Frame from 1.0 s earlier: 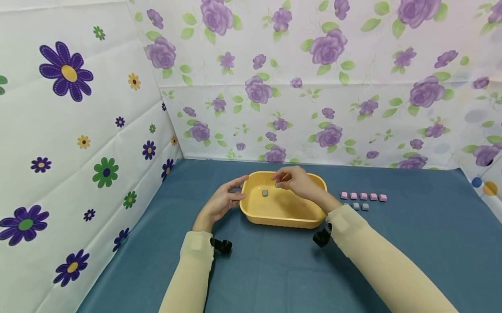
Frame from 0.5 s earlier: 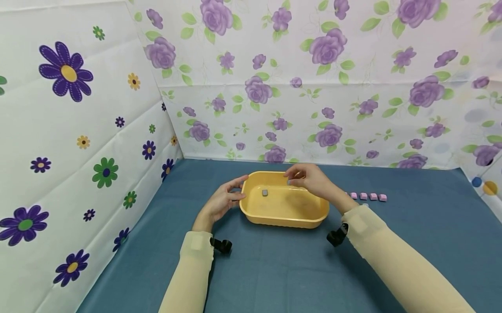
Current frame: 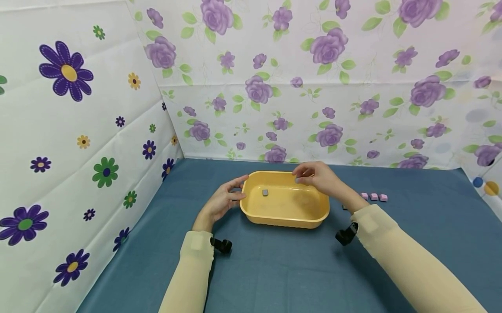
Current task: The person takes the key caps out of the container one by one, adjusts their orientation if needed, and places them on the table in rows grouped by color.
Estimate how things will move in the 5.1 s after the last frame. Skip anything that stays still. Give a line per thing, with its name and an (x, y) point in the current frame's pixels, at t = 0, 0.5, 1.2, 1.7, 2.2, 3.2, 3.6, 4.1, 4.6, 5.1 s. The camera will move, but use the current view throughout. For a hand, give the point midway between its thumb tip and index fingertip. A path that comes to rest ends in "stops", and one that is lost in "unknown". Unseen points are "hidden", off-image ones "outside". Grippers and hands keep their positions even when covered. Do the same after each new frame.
gray key cap: (297, 180) (303, 180) (315, 181) (327, 179) (343, 180) (372, 185) (375, 196) (376, 205) stops
right hand: (290, 177) (297, 177) (307, 178) (320, 176) (334, 176) (364, 181) (368, 189) (367, 199) stops

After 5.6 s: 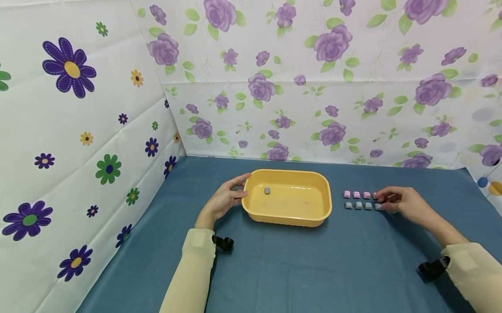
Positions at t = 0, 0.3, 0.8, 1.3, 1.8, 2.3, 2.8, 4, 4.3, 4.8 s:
right hand: (371, 199) (374, 189) (354, 177) (345, 171) (331, 166) (316, 163) (302, 166) (287, 169) (282, 169) (269, 174)

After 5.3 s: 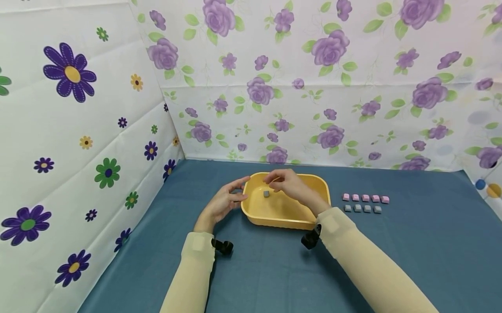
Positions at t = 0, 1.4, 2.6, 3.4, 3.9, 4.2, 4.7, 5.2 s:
gray key cap: (266, 193) (266, 193) (266, 198) (267, 193) (275, 186) (281, 184) (297, 179) (316, 176)
right hand: (264, 181) (263, 189) (261, 197) (261, 191) (268, 185) (274, 183) (290, 178) (309, 175)

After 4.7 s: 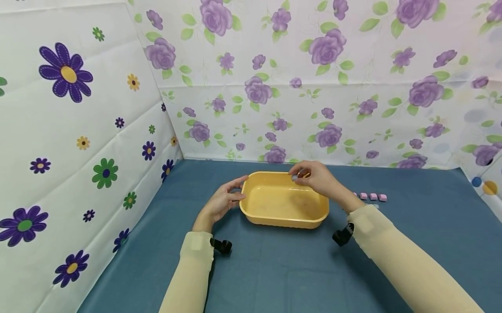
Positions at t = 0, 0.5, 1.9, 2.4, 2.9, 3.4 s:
gray key cap: (295, 178) (314, 175) (373, 183) (383, 196) (385, 205) (384, 207)
right hand: (288, 177) (307, 173) (363, 180) (374, 191) (374, 201) (373, 204)

